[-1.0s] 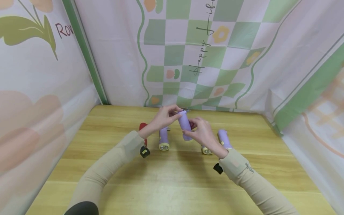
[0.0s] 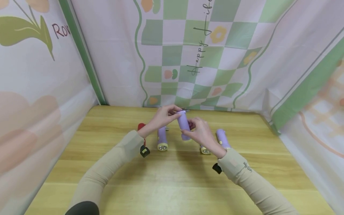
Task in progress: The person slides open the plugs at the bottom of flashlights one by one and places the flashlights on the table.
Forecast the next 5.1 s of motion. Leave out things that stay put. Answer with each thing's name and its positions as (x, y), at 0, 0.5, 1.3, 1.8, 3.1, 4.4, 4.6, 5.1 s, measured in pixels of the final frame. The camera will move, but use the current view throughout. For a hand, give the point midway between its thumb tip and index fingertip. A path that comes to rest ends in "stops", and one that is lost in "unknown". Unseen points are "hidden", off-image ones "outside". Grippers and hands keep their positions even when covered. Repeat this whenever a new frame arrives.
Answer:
purple flashlight: (184, 125) (184, 126) (184, 128) (185, 129) (185, 131) (183, 134) stops
left hand: (188, 113) (188, 113) (189, 114) (190, 115) (191, 118) (190, 121) stops
right hand: (191, 127) (191, 127) (190, 129) (191, 130) (191, 132) (189, 135) stops

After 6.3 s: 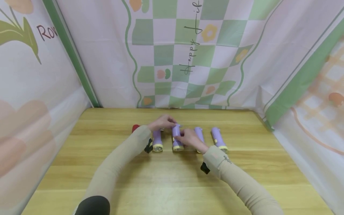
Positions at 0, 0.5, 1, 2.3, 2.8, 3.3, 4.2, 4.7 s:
right hand: (183, 138) (184, 138) (184, 138) (198, 127) (206, 130) (209, 135) (207, 141) (206, 141)

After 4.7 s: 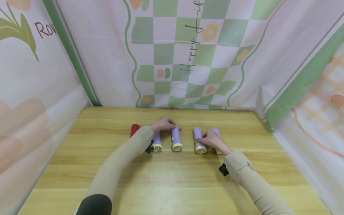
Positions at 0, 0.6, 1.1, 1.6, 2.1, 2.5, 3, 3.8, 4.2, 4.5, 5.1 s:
purple flashlight: (199, 140) (199, 140) (199, 138) (199, 137) (200, 135) (200, 133) (199, 131) (198, 129) (198, 127) (198, 126) (198, 124)
left hand: (183, 127) (183, 127) (183, 126) (183, 126) (183, 123) (184, 117) (190, 115) (193, 113) (195, 112) (196, 111) (200, 109)
right hand: (206, 142) (205, 140) (207, 138) (207, 136) (208, 135) (207, 133) (207, 131) (207, 128) (206, 127) (207, 126) (206, 123)

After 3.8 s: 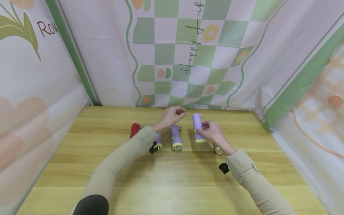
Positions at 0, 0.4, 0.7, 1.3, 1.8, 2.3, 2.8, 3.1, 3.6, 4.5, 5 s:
purple flashlight: (198, 128) (198, 127) (198, 125) (198, 123) stops
left hand: (194, 113) (195, 112) (197, 111) (200, 109) (201, 108) stops
right hand: (207, 128) (206, 127) (207, 125) (206, 123) (206, 122) (205, 121) stops

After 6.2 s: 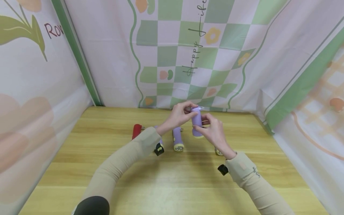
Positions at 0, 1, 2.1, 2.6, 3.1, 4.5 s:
purple flashlight: (197, 122) (197, 124) (198, 127) (198, 129) (198, 131) (199, 136)
left hand: (205, 111) (205, 111) (205, 114) (206, 116) (206, 119) (206, 125)
right hand: (204, 122) (203, 123) (205, 127) (206, 129) (205, 130) (205, 136)

